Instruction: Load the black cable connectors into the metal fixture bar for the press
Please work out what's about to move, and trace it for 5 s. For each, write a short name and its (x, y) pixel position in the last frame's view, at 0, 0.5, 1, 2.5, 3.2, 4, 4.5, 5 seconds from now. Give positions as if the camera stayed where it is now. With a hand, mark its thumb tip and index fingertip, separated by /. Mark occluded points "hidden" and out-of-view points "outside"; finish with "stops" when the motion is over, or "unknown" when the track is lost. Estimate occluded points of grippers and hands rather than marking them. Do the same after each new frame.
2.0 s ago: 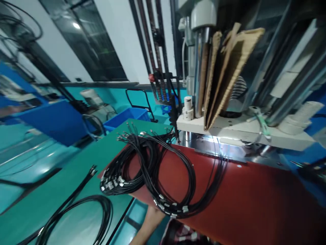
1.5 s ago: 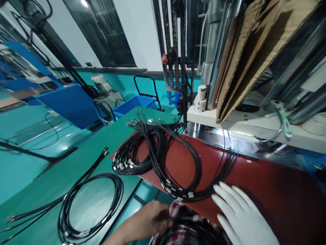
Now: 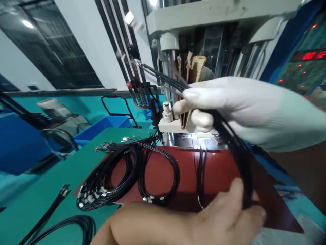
black cable bundle with metal connectors: (232, 143) (270, 206) (252, 202) (243, 208) (243, 215) (240, 216) (239, 214) (243, 217)
left hand: (269, 218)/(262, 208) (207, 143)/(208, 141) (198, 146)/(201, 146) (202, 155)/(201, 165) (203, 157)/(200, 167) (201, 158)/(198, 166) stops
right hand: (181, 90)/(184, 109) (233, 176)/(229, 183) (211, 167)/(210, 171) (196, 176)/(202, 185) (198, 176)/(202, 184) (196, 175)/(203, 182) (196, 175)/(201, 182) (201, 175)/(202, 177)

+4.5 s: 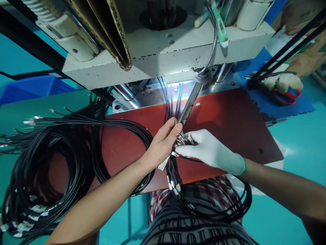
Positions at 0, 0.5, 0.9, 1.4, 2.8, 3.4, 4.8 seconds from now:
black cable bundle with metal connectors: (247, 196) (250, 195) (250, 191) (247, 191) (252, 194) (255, 190) (253, 188)
right hand: (176, 150)/(186, 155) (184, 146)/(186, 145) (187, 139)/(191, 151) (180, 144)/(181, 148) (183, 134)/(194, 142) (185, 137)/(190, 135) (190, 129)/(200, 138)

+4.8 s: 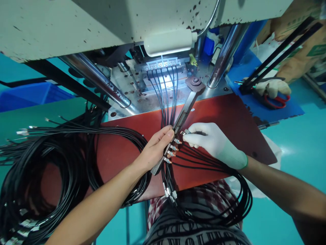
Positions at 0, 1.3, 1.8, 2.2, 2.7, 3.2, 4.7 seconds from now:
black cable bundle with metal connectors: (244, 194) (245, 189) (245, 190) (244, 187) (245, 185) (243, 183) (240, 186)
metal fixture bar: (175, 131) (177, 136) (179, 137) (179, 138) (178, 138) (176, 136) (184, 138)
left hand: (176, 131)/(173, 141) (179, 135)/(176, 144) (182, 138)/(176, 146) (182, 137)/(175, 146) (181, 136)/(175, 145) (180, 134)/(177, 144) (184, 137)/(176, 147)
right hand: (184, 136)/(194, 145) (193, 131)/(194, 139) (186, 129)/(192, 140) (211, 114)/(197, 119) (212, 127)/(210, 128) (196, 124)/(201, 138) (191, 140)/(197, 143)

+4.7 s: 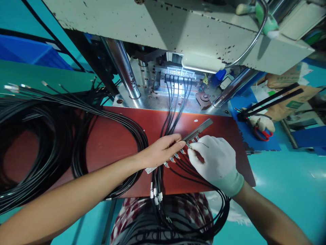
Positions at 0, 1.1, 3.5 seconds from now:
black cable bundle with metal connectors: (223, 201) (224, 200) (217, 168)
metal fixture bar: (181, 144) (180, 144) (196, 129)
metal fixture bar: (179, 73) (179, 73) (163, 107)
right hand: (192, 147)/(195, 152) (199, 143)/(200, 146) (168, 111)/(173, 109)

